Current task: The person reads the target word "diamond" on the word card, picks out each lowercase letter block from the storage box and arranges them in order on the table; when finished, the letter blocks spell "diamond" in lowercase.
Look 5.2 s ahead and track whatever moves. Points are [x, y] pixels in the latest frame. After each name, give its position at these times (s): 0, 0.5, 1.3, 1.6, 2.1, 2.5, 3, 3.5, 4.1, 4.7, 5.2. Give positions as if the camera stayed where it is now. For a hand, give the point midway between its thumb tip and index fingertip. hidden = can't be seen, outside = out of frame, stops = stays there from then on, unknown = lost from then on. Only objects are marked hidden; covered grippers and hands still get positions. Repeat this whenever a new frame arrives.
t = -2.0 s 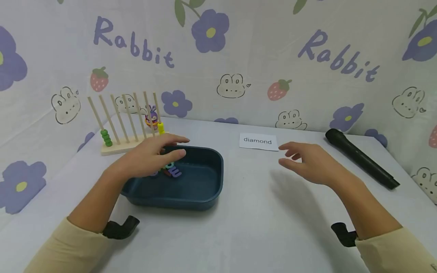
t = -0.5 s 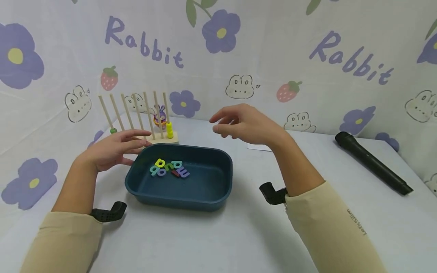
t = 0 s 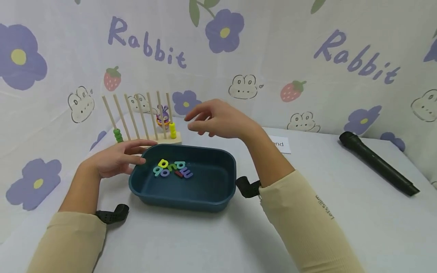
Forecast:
teal letter d block: [180, 165] [180, 165] [180, 165] [180, 165] [180, 165] [180, 165] [179, 170] [177, 174] [174, 171] [177, 161] [186, 147]
right hand: [194, 126] [183, 130] [178, 143] [181, 151] [187, 161] [188, 162] [188, 167] [185, 172] [183, 168] [183, 160] [192, 148]

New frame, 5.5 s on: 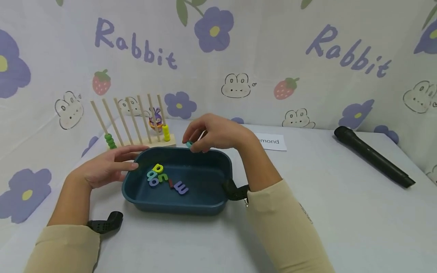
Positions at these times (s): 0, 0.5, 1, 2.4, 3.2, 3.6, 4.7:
teal letter d block: [189, 144] [206, 137] [221, 141] [254, 165] [255, 179] stops
right hand: [194, 146] [210, 139] [223, 143] [255, 166] [256, 179] [255, 180] [248, 160]

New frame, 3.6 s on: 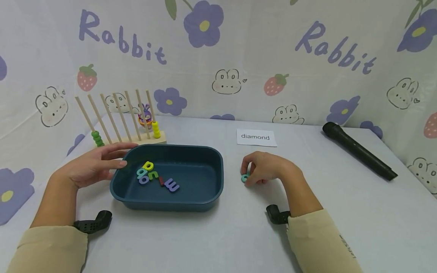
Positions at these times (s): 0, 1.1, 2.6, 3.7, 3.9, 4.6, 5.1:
right hand: [246, 176] [239, 156] [172, 146] [167, 171] [168, 173] [172, 177] [173, 178]

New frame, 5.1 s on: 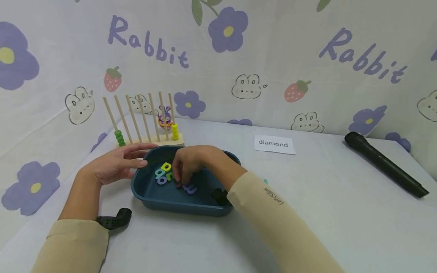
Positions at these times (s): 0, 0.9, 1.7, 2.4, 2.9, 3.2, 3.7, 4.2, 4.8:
dark red letter i block: [179, 184] [174, 168] [185, 143] [213, 137] [229, 137] [237, 141] [250, 150] [263, 159] [273, 180]
right hand: [190, 180] [183, 165] [194, 146] [216, 141] [230, 140] [238, 144] [251, 152] [264, 162] [273, 178]

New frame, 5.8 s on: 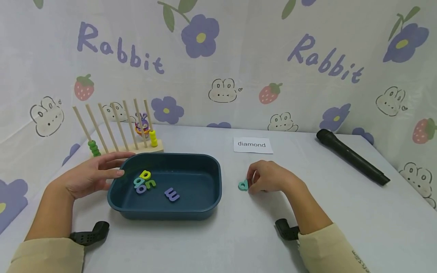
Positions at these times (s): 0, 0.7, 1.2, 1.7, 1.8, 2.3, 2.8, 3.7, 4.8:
right hand: [250, 182] [250, 180] [239, 167] [220, 158] [218, 157] [197, 154] [169, 156] [153, 169] [154, 177]

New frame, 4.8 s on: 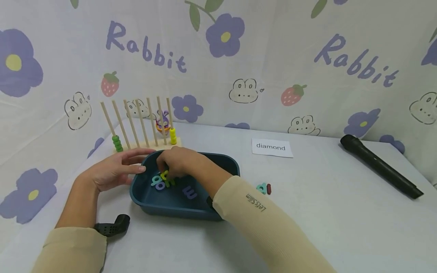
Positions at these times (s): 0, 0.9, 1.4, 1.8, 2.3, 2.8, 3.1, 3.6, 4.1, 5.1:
yellow letter a block: [165, 175] [169, 180] [168, 167] [171, 149] [191, 139] [215, 144] [230, 146] [259, 154] [280, 173] [278, 186]
right hand: [173, 174] [175, 177] [176, 166] [180, 149] [198, 141] [221, 146] [236, 148] [263, 156] [281, 172] [279, 185]

